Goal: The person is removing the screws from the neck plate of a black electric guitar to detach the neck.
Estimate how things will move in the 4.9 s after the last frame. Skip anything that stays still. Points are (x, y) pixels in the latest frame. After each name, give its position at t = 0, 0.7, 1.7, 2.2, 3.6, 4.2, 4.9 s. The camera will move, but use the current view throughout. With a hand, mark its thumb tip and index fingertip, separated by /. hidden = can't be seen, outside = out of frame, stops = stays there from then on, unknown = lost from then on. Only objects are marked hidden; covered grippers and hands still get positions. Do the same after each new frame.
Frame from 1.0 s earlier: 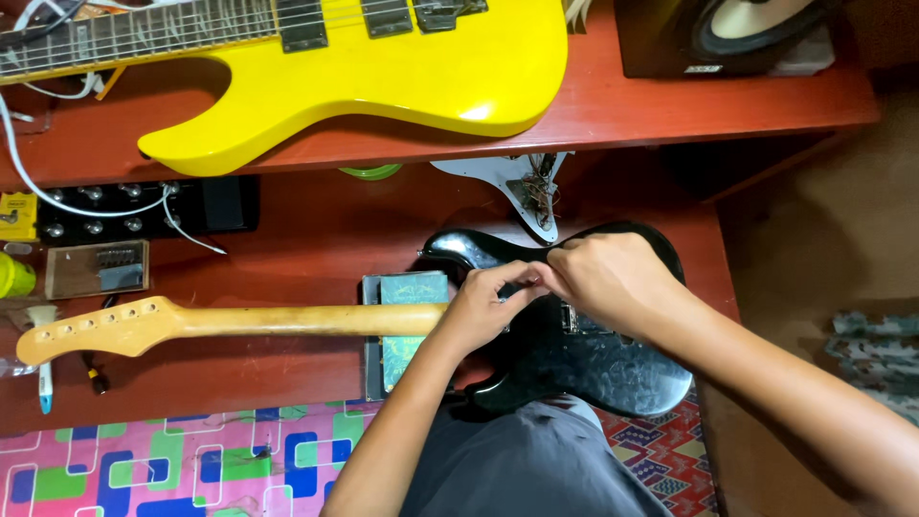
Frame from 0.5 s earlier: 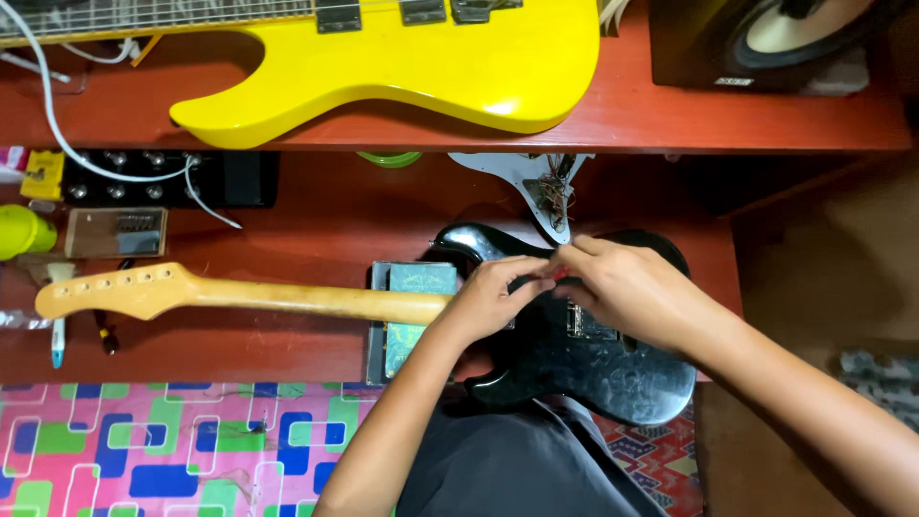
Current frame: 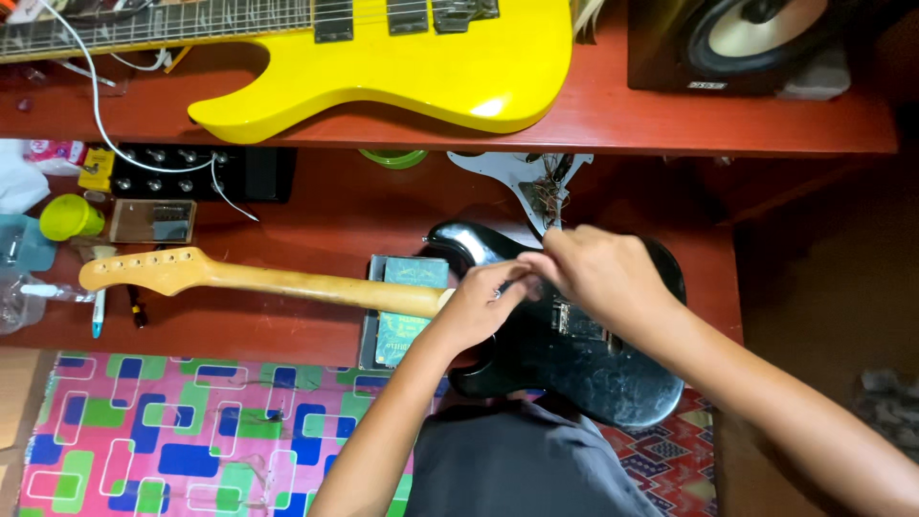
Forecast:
red-handled screwdriver: (526, 280) (449, 309) (440, 298) (436, 298) (386, 301) (383, 300) (283, 315)
left hand: (530, 283)/(542, 277) (453, 318)/(452, 301) (447, 317)/(455, 288) (452, 322)/(456, 282) (391, 307)/(393, 281) (389, 310)/(389, 285) (278, 323)/(285, 311)
right hand: (528, 260)/(551, 260) (486, 343)/(475, 305) (473, 322)/(483, 287) (478, 322)/(493, 289) (423, 396)/(433, 354) (428, 409)/(425, 348) (334, 397)/(329, 362)

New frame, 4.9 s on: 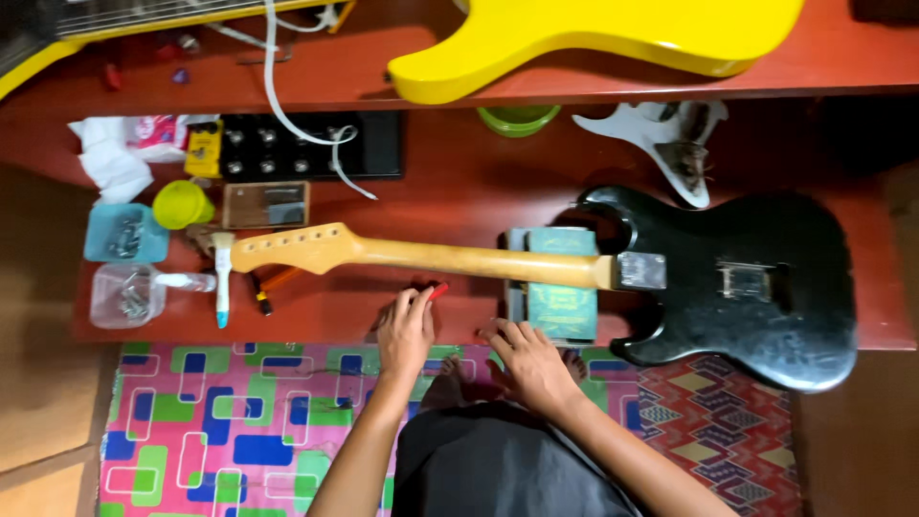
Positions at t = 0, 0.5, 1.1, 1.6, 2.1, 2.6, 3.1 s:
black electric guitar with maple neck: (668, 273) (668, 273) (668, 273) (668, 273) (668, 273) (668, 273) (729, 280)
red-handled screwdriver: (435, 293) (391, 280) (366, 284) (358, 278) (350, 273) (350, 273) hidden
left hand: (426, 302)/(432, 289) (381, 293)/(380, 286) (331, 284)/(332, 281) (313, 280)/(312, 272) (412, 322)/(420, 314) (542, 289)/(552, 250) (571, 311)/(571, 265)
right hand: (492, 375)/(485, 339) (444, 360)/(446, 320) (380, 293)/(383, 281) (368, 290)/(381, 273) (539, 376)/(536, 340) (637, 340)/(620, 332) (726, 373)/(694, 349)

